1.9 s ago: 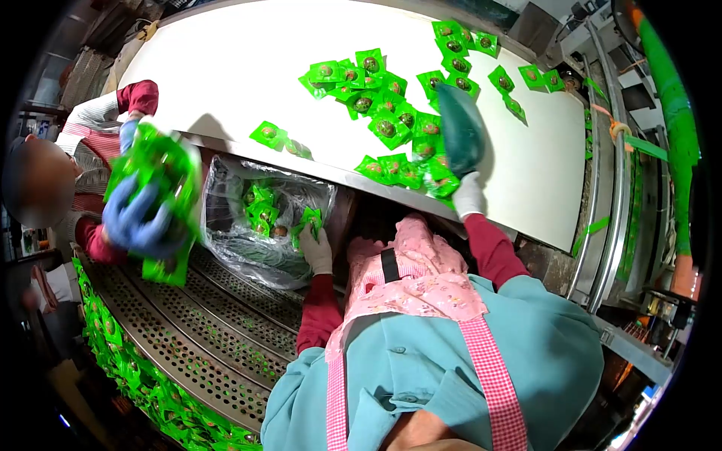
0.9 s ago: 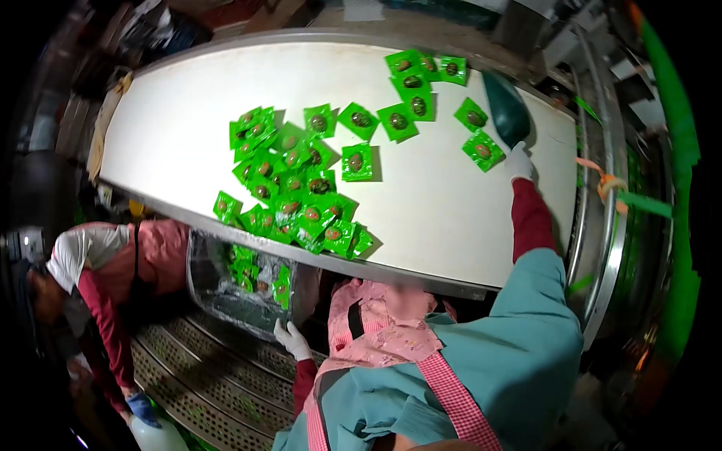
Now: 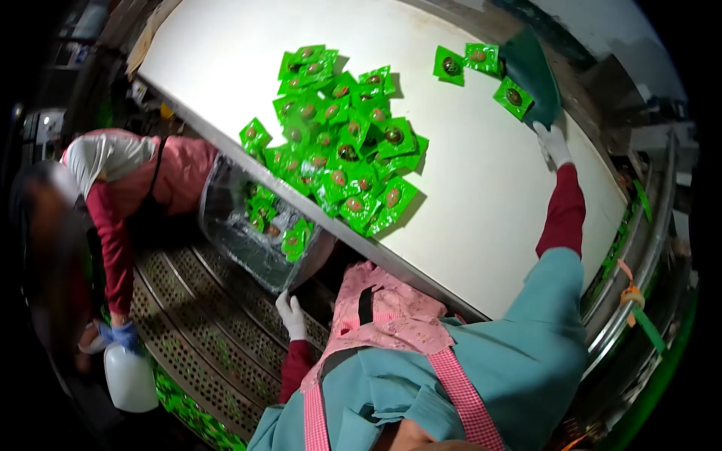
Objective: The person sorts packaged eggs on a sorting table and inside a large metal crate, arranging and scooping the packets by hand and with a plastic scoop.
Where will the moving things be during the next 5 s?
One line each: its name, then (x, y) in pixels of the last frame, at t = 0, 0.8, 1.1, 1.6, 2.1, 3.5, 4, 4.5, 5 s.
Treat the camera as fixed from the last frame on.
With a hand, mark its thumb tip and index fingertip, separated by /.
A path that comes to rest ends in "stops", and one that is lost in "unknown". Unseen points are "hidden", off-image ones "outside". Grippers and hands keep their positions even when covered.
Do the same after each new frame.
dark green plastic scoop: (532, 77) (435, 208) (468, 227) (522, 328) (533, 355) (581, 330) (560, 301) (549, 319) (597, 251)
bunch of green egg packets: hidden (515, 303) (515, 303) (515, 303) (515, 303) (515, 303) (496, 301) (518, 314) (484, 281)
left hand: (293, 298)/(285, 291) (304, 292)/(297, 284) (349, 275)/(348, 265) (419, 269)/(419, 260) (442, 295)/(444, 289) (477, 334)/(478, 326) (474, 334)/(472, 327) (474, 334)/(474, 327) (476, 342)/(474, 332)
right hand: (533, 124)/(540, 138) (418, 247)/(424, 239) (446, 269)/(446, 262) (498, 342)/(511, 351) (512, 365)/(518, 373) (567, 331)/(575, 332) (546, 325)/(553, 319) (544, 340)/(542, 336) (591, 271)/(587, 278)

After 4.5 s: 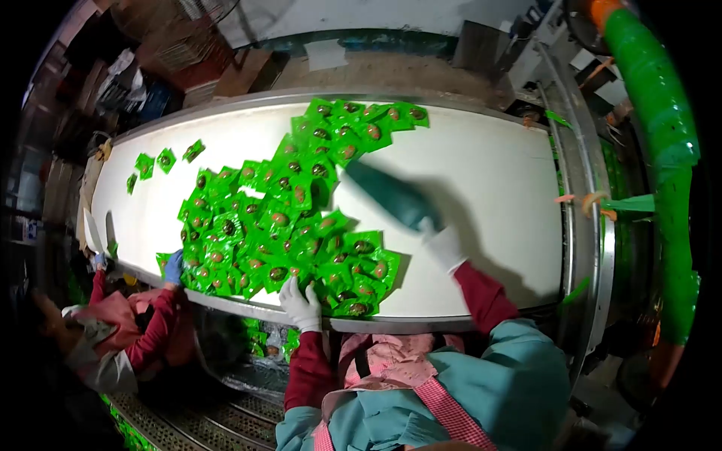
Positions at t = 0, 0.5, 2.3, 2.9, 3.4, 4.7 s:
dark green plastic scoop: (393, 197) (369, 93) (359, 266) (305, 296) (286, 308) (213, 382)
bunch of green egg packets: (310, 225) (292, 236) (246, 288) (238, 268) (243, 269) (164, 353)
left hand: (305, 288)/(289, 279) (297, 291)/(282, 282) (230, 315)/(208, 308) (230, 265)/(217, 257) (236, 266)/(222, 255) (143, 361)/(139, 350)
right hand: (420, 223)/(427, 223) (395, 110)/(402, 120) (402, 302)/(405, 286) (314, 292)/(325, 279) (295, 301)/(305, 282) (197, 375)/(206, 376)

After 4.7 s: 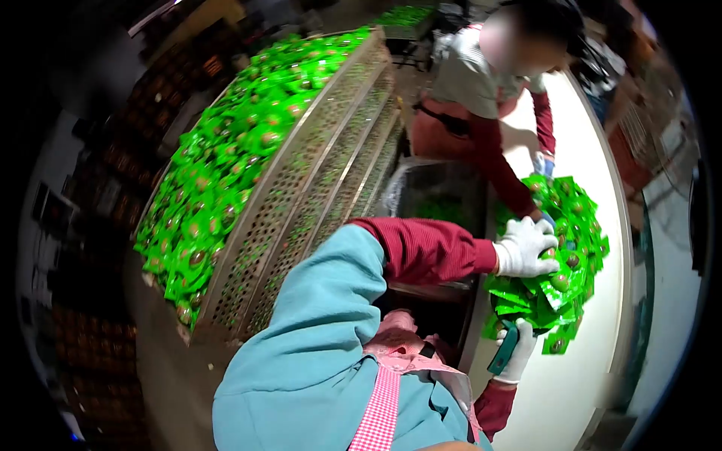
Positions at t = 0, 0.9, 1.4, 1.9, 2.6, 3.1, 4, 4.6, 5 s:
dark green plastic scoop: (514, 333) (187, 196) (165, 176) (164, 149) (177, 179) (186, 180) stops
bunch of green egg packets: (541, 282) (161, 195) (160, 206) (158, 228) stops
left hand: (551, 269)/(550, 248) (157, 185)/(156, 180) (148, 222)/(143, 218) (157, 215)/(151, 204) (133, 228)/(133, 224) (145, 217)/(142, 212) (145, 232)/(140, 224) (155, 197)/(154, 191) (147, 200)/(146, 200)
right hand: (523, 319)/(518, 324) (177, 196)/(182, 196) (176, 178)/(180, 179) (176, 143)/(167, 133) (205, 184)/(189, 161) (212, 186)/(198, 162) (209, 186)/(196, 163) (212, 184)/(199, 160) (215, 183)/(200, 160)

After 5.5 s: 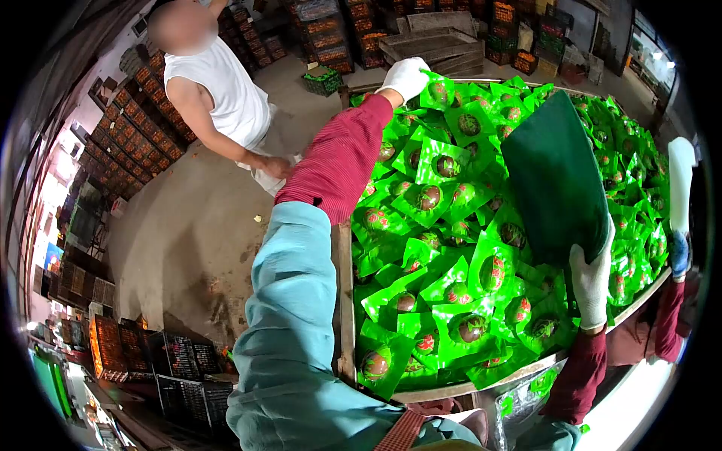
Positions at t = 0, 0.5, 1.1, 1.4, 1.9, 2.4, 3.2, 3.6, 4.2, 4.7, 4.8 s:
dark green plastic scoop: (555, 180) (556, 180) (560, 180) (561, 180) (584, 174) (584, 169) (600, 167) (590, 171) stops
left hand: (424, 76)/(427, 74) (454, 118)/(456, 108) (485, 152)/(487, 126) (478, 139)/(480, 115) (500, 147)/(507, 135) (503, 204)/(511, 193) (473, 238)/(484, 225) (473, 239)/(483, 223) stops
right hand: (582, 250)/(602, 207) (582, 250)/(601, 208) (582, 253)/(603, 208) (583, 252)/(604, 207) (595, 245)/(621, 210) (596, 241)/(619, 211) (609, 236)/(593, 254) (603, 235)/(589, 256) stops

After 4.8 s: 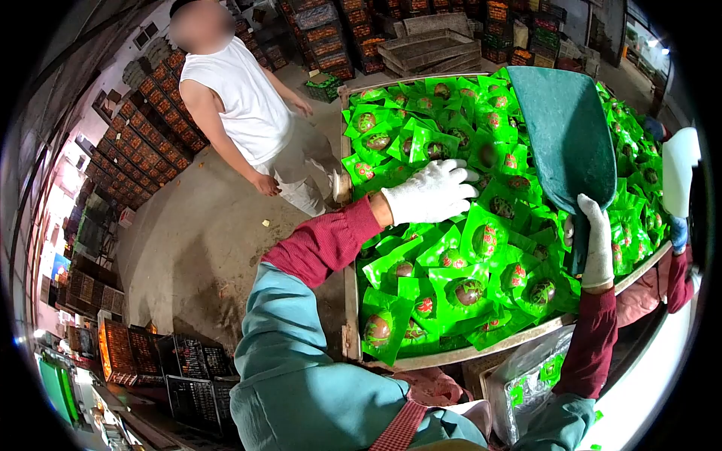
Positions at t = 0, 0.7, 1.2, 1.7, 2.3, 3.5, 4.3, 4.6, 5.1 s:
dark green plastic scoop: (565, 138) (635, 159) (613, 412) outside outside outside outside outside outside
left hand: (466, 208)/(472, 194) (460, 207)/(468, 199) (533, 259)/(557, 242) (592, 400)/(614, 386) (559, 403)/(566, 392) (533, 399)/(544, 394) outside outside outside
right hand: (584, 193)/(578, 213) (633, 246)/(620, 250) (577, 428)/(564, 439) outside outside (530, 449)/(531, 447) outside outside outside

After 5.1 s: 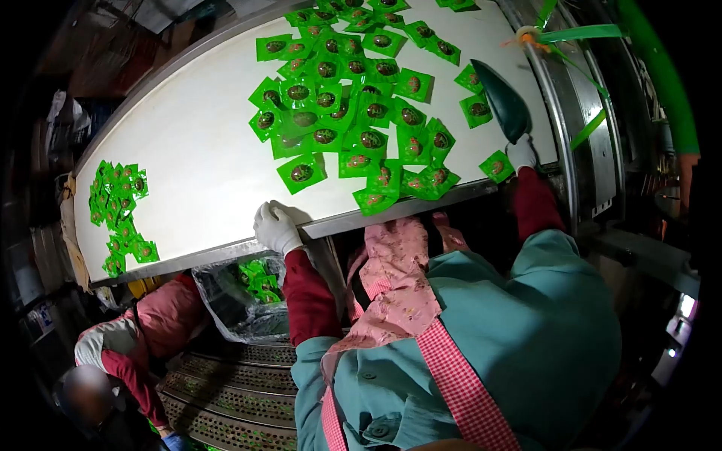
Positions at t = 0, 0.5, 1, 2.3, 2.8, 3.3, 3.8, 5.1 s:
dark green plastic scoop: (502, 101) (410, 107) (409, 38) outside (273, 96) (344, 156) (423, 150) (356, 173)
bunch of green egg packets: (350, 107) (343, 117) (301, 129) (292, 139) (292, 161) (286, 181) (292, 170) (287, 164)
left hand: (275, 209)/(268, 205) (317, 191)/(304, 191) (308, 202)/(292, 201) unknown
right hand: (510, 142)/(521, 139) (424, 154)/(431, 153) (425, 94)/(429, 87) (369, 26)/(384, 29) (324, 110)/(334, 101) (409, 151)/(404, 133) (474, 139)/(485, 140) (369, 172)/(374, 177)

